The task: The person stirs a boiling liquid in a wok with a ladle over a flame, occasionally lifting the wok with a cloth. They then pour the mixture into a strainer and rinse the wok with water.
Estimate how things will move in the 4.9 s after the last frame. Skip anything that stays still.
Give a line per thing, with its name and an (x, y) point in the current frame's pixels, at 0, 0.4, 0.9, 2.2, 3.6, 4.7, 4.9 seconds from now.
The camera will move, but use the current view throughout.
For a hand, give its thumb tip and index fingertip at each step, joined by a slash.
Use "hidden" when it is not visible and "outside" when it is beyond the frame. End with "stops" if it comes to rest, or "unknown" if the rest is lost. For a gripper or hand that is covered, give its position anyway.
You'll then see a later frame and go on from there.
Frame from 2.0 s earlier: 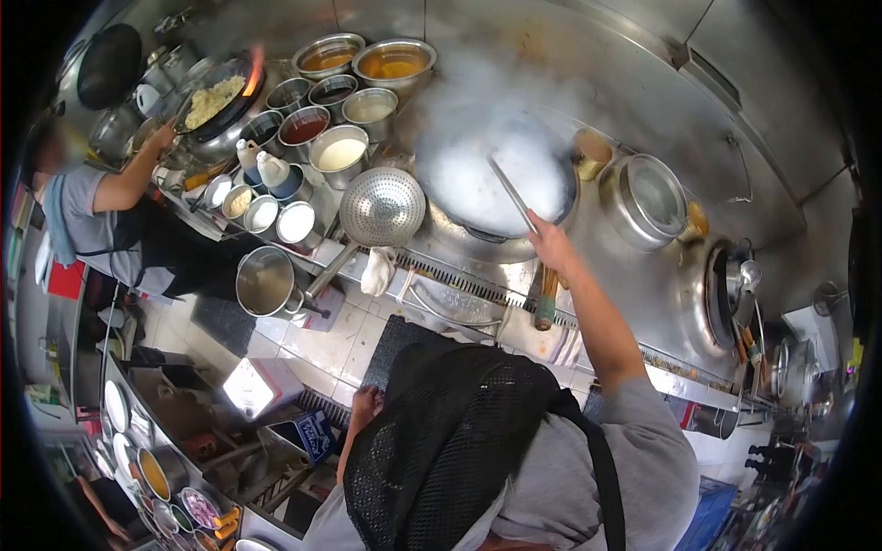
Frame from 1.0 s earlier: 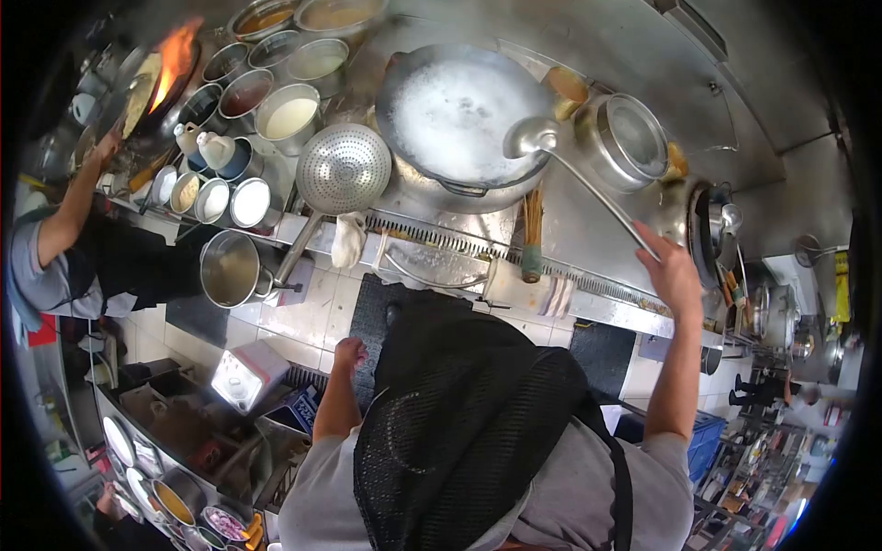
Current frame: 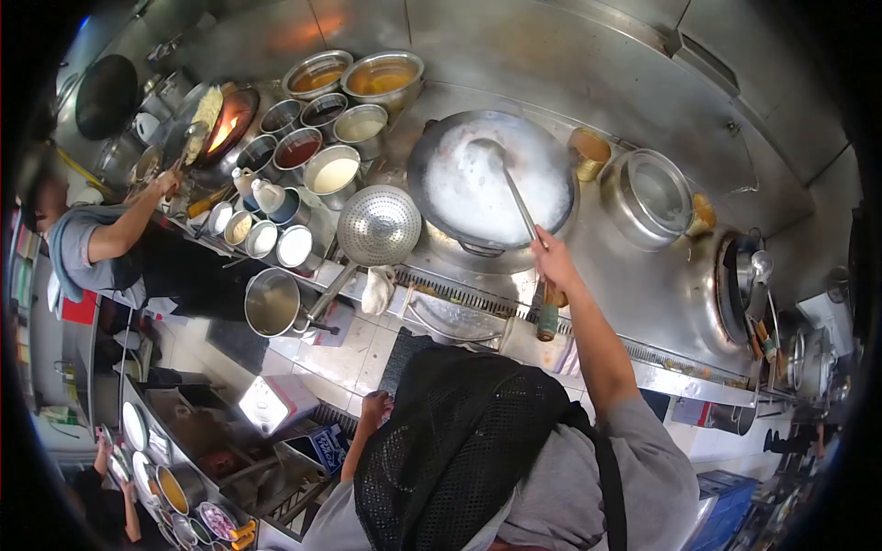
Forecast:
long steel ladle with wooden handle: (521, 207) (529, 183) (509, 221) (548, 248) (514, 229) (531, 195) (505, 203)
right hand: (533, 244)/(538, 224) (536, 211)/(541, 197) (544, 265)/(538, 239) (575, 296)/(576, 273) (530, 236)/(515, 241) (532, 217)/(543, 204) (523, 234)/(528, 212)

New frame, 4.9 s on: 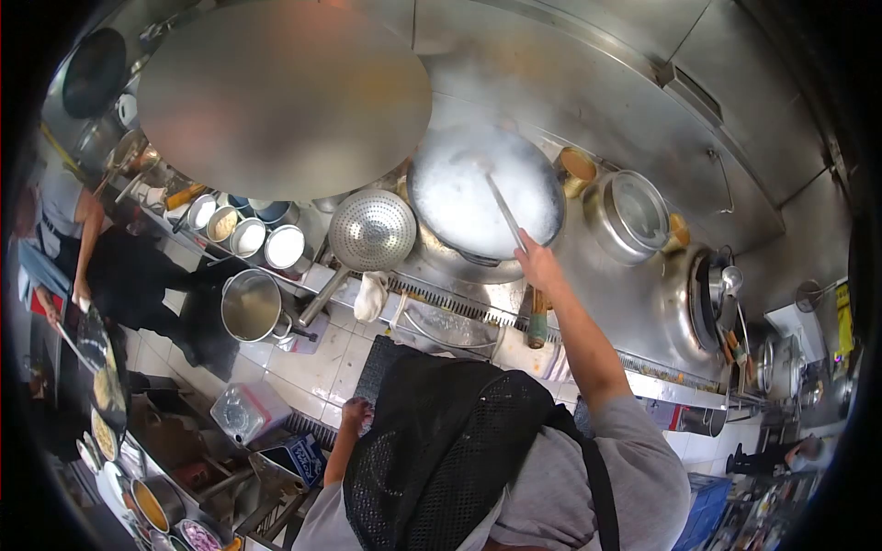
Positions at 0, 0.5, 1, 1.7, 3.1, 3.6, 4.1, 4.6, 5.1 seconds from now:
long steel ladle with wooden handle: (506, 215) (530, 246) (599, 277) (531, 234) (554, 258) (565, 282) (514, 237) (514, 213) (574, 252)
left hand: (367, 398)/(368, 395) (369, 392)/(370, 388) (380, 387)/(380, 388) (371, 397)/(369, 398) (383, 383)/(381, 379) (378, 390)/(378, 390) (372, 387)/(374, 383) (371, 392)/(370, 397) (430, 315)/(431, 320)
right hand: (522, 246)/(527, 225) (560, 290)/(556, 264) (642, 320)/(638, 295) (548, 277)/(550, 255) (594, 298)/(588, 276) (605, 318)/(600, 299) (535, 285)/(536, 264) (531, 257)/(532, 245) (582, 293)/(590, 276)

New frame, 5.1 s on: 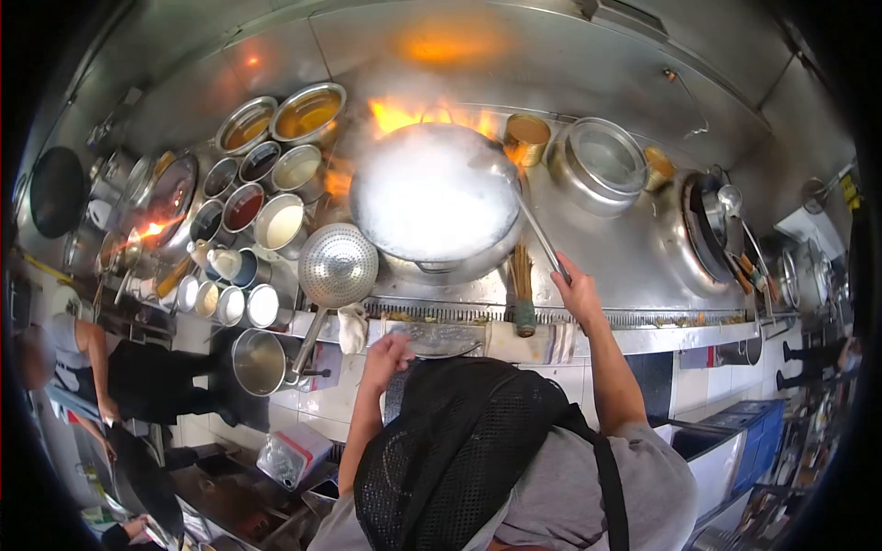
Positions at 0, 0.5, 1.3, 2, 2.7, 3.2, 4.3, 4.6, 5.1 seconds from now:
long steel ladle with wooden handle: (536, 229) (594, 284) (569, 297) (567, 300) (564, 296) (566, 310) (565, 299) (576, 296) (565, 303)
left hand: (403, 336)/(408, 339) (430, 258)/(453, 269) (433, 259)/(455, 271) (409, 421)/(410, 424) (372, 437)/(374, 444) (378, 434)/(373, 437) (384, 431)/(384, 438) (391, 427)/(391, 430) (395, 412)/(396, 410)
right hand: (554, 272)/(559, 251) (593, 331)/(604, 312) (555, 346)/(574, 317) (553, 343)/(571, 315) (545, 355)/(568, 331) (575, 381)/(600, 378) (549, 354)/(570, 331) (564, 345)/(581, 325) (565, 372)/(578, 345)

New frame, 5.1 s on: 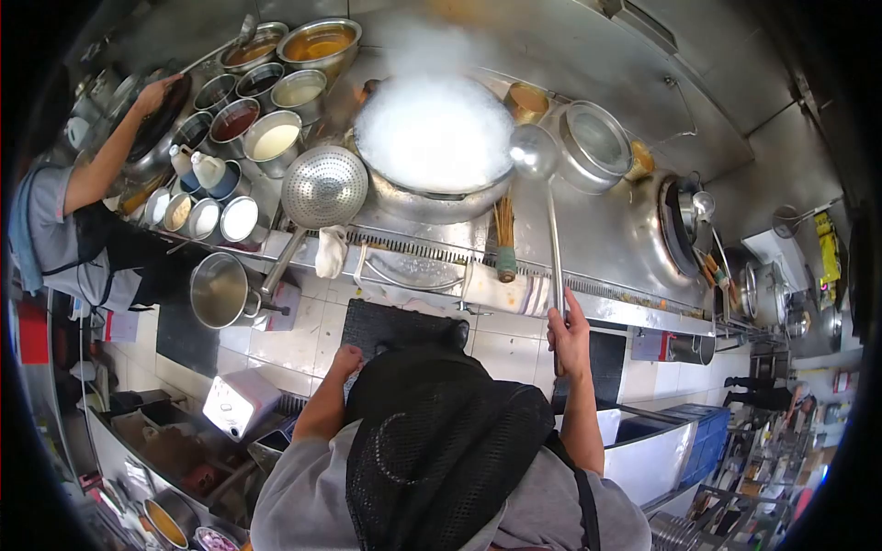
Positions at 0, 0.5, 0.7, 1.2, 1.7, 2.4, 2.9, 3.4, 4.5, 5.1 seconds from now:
long steel ladle with wooden handle: (555, 245) (519, 237) (506, 237) (478, 229) (435, 211) (559, 246) (549, 268) (542, 274) (540, 282) (538, 284)
left hand: (359, 352)/(361, 351) (352, 371)/(354, 378) (348, 374)/(351, 382) (345, 366)/(346, 371) (345, 377)/(344, 380) (342, 365)/(341, 373) (346, 361)/(347, 366) (348, 371)/(346, 374) (350, 371)/(348, 370) (353, 369)/(352, 365)
right hand: (553, 309)/(565, 287) (532, 288)/(539, 263) (521, 280)/(527, 259) (503, 264)/(501, 250) (467, 229)/(458, 237) (551, 283)/(560, 267) (535, 309)/(551, 288) (524, 316)/(541, 293) (520, 325)/(539, 302) (519, 328)/(538, 304)

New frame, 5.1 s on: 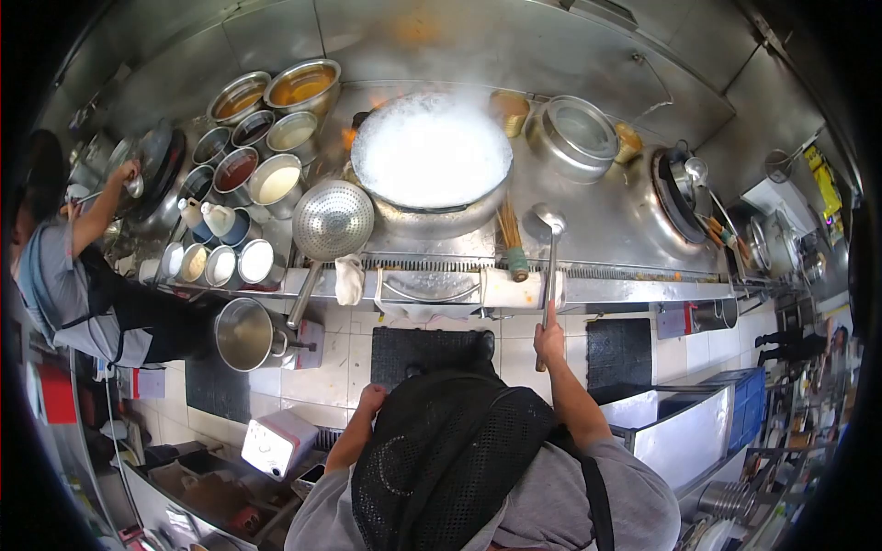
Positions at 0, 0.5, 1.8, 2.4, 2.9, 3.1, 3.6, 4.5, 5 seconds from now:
long steel ladle with wooden handle: (551, 278) (551, 275) (551, 279) (552, 278) (551, 276) (552, 275) (566, 267) (517, 208) (510, 183)
crumpled white cloth: (349, 280) (349, 280) (349, 280) (349, 280) (349, 280) (349, 280) (349, 280) (378, 257) (442, 219)
left hand: (386, 391)/(384, 388) (388, 383)/(388, 379) (386, 379)/(385, 381) (387, 380)/(387, 379) (392, 377)/(388, 378) (392, 376)/(389, 376) (340, 305)/(325, 297) (371, 243)/(373, 237) (440, 203)/(439, 204)
right hand: (540, 323)/(555, 296) (542, 324)/(557, 297) (541, 321)/(558, 304) (540, 323)/(558, 303) (540, 322)/(557, 302) (540, 322)/(557, 302) (563, 315)/(576, 297) (554, 242)/(547, 219) (546, 222)/(540, 208)

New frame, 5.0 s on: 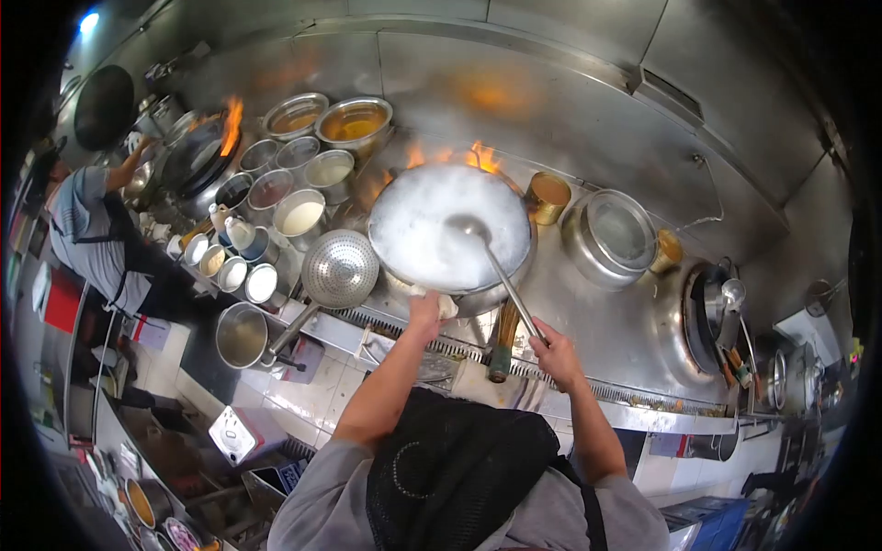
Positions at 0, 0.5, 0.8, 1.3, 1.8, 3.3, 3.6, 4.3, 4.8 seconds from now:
long steel ladle with wooden handle: (509, 287) (479, 262) (463, 271) (465, 292) (512, 311) (461, 224) (458, 255) (513, 282) (548, 292)
crumpled white cloth: (436, 302) (426, 311) (391, 358) (361, 369) (361, 358) (349, 366) (355, 364) (370, 364) (372, 358)
left hand: (437, 286)/(439, 285) (423, 296)/(421, 292) (382, 342)/(398, 337) (346, 350)/(367, 345) (349, 337)/(368, 338) (344, 346)/(358, 345) (352, 343)/(365, 341) (370, 344)/(376, 341) (374, 341)/(381, 338)
right hand: (533, 336)/(533, 319) (487, 273)/(480, 277) (481, 286)/(472, 291) (498, 339)/(499, 318) (553, 359)/(549, 331) (474, 263)/(481, 247) (489, 298)/(485, 275) (567, 333)/(557, 310) (591, 333)/(586, 305)

